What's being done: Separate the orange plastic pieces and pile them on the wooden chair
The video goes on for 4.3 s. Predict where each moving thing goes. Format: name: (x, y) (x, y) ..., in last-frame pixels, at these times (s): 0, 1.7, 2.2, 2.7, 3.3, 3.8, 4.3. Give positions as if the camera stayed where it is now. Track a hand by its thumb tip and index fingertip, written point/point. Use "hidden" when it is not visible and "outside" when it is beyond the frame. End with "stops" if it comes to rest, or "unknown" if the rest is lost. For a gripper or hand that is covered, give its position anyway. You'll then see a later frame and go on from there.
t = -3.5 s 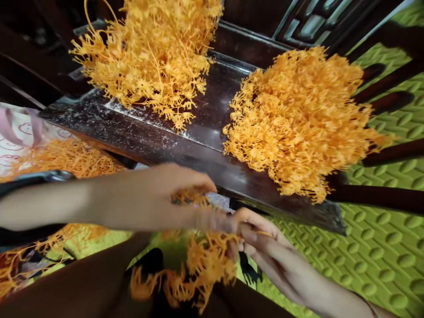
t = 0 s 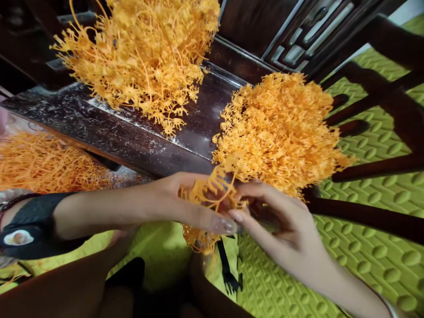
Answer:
orange plastic sprig: (209, 203) hidden hidden (202, 174) (210, 189) hidden hidden
right hand: (233, 210)/(233, 201) outside (257, 182)/(266, 193) (280, 174)/(278, 176) (220, 177)/(219, 185) unknown

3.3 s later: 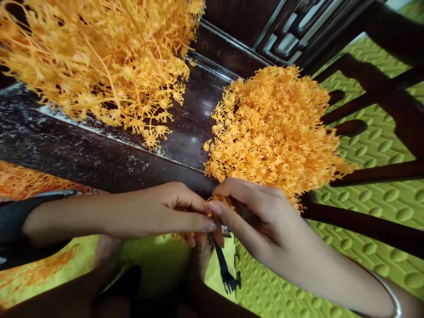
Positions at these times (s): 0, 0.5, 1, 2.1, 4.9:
orange plastic sprig: (202, 221) hidden hidden (166, 227) (193, 229)

